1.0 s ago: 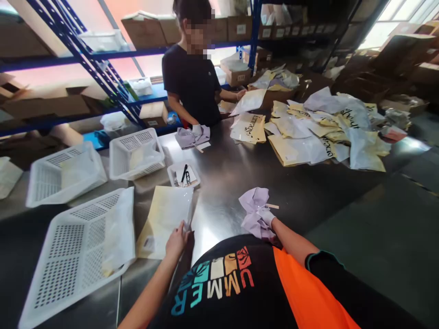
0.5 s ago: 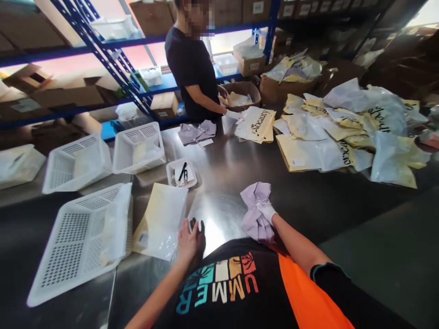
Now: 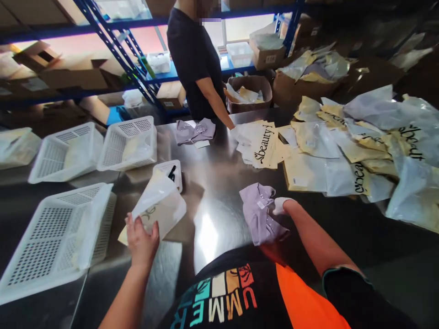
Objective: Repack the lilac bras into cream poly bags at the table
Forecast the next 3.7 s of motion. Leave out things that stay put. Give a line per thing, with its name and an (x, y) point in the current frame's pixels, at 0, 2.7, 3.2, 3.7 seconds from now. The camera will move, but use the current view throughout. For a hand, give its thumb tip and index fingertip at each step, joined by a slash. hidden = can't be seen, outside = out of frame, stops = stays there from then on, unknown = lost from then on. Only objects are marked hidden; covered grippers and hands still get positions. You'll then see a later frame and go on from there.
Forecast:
lilac bra: (261, 213) hidden outside outside
cream poly bag with lettering: (155, 208) (218, 291) outside (118, 328)
left hand: (156, 220)/(141, 212) (158, 308)/(170, 275) (144, 297)/(111, 299) (119, 314)/(107, 294)
right hand: (269, 190)/(273, 192) (244, 236)/(249, 244) outside/(96, 313) (160, 263)/(174, 254)

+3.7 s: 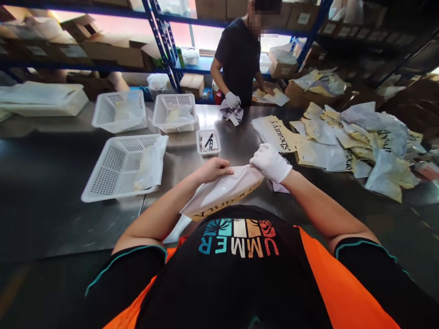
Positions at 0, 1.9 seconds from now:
cream poly bag with lettering: (223, 192) (189, 176)
left hand: (238, 173)/(219, 172) (180, 196)/(161, 191)

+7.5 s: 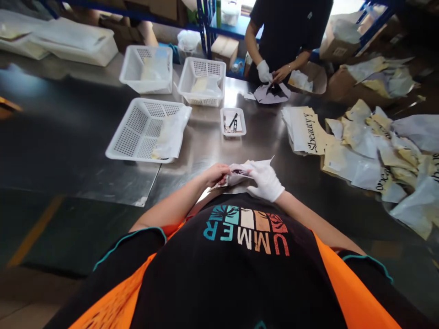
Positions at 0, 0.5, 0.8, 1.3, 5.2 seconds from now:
cream poly bag with lettering: (250, 170) (249, 184) (236, 173) (216, 183) (98, 114)
left hand: (235, 175)/(228, 175) (225, 187)/(226, 186) (230, 182)/(227, 185) (160, 180)/(163, 185) (237, 203)/(233, 202)
right hand: (247, 186)/(245, 173) (225, 186)/(227, 189) (231, 179)/(231, 182) (256, 171)/(257, 177) unknown

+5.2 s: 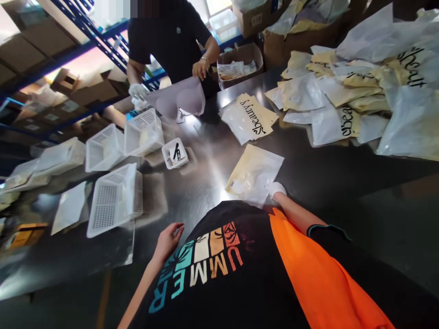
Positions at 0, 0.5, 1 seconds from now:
cream poly bag with beige garment: hidden (227, 165) (176, 216)
left hand: (182, 228)/(184, 227) (179, 209)/(173, 194) (148, 222)/(158, 224)

